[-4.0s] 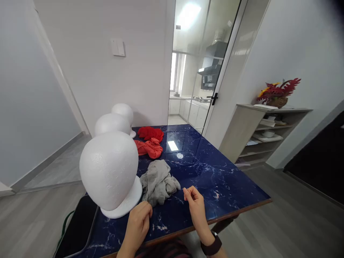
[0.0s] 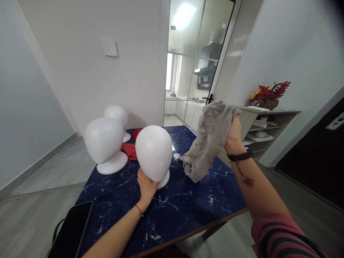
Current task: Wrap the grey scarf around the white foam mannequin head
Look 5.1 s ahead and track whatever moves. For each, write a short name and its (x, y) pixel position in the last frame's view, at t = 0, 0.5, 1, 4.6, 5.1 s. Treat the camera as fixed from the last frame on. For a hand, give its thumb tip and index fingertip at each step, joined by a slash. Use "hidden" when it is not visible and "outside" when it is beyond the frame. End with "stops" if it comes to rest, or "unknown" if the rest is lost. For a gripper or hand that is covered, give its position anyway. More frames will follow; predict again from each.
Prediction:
grey scarf: hidden (210, 177) (189, 214) hidden (180, 159)
left hand: (160, 174)/(145, 164) (179, 213)/(170, 187) (168, 217)/(164, 224) unknown

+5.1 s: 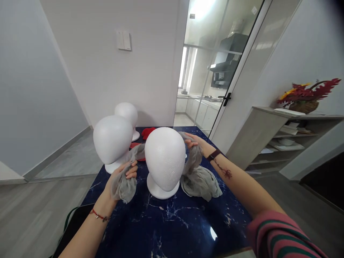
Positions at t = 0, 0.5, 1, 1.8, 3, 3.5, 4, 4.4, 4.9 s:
grey scarf: (193, 168) (184, 191) (185, 195) (171, 219) (164, 215) (166, 218) (213, 186) (164, 167) (173, 195)
left hand: (133, 163)/(131, 165) (156, 193)/(161, 194) (165, 191)/(166, 200) (168, 196)/(169, 196) (161, 197)/(156, 202) unknown
right hand: (185, 134)/(186, 138) (175, 183)/(175, 184) (172, 191)/(173, 190) (152, 256)/(150, 247) (157, 193)/(152, 193) outside/(153, 241) unknown

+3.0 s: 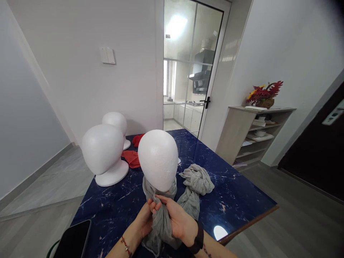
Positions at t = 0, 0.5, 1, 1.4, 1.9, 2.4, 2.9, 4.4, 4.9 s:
grey scarf: (164, 215) (165, 212) (205, 177) (158, 165) (170, 192) (168, 191) (182, 191) (152, 216) (167, 229)
right hand: (155, 195)/(150, 195) (175, 245)/(155, 238) unknown

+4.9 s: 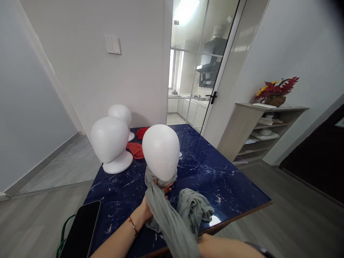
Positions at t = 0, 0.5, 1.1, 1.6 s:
grey scarf: (167, 214) (197, 176) (156, 186) (158, 193)
left hand: (160, 182)/(167, 180) (160, 184)/(168, 184) (166, 187)/(170, 186) (162, 181)/(170, 185)

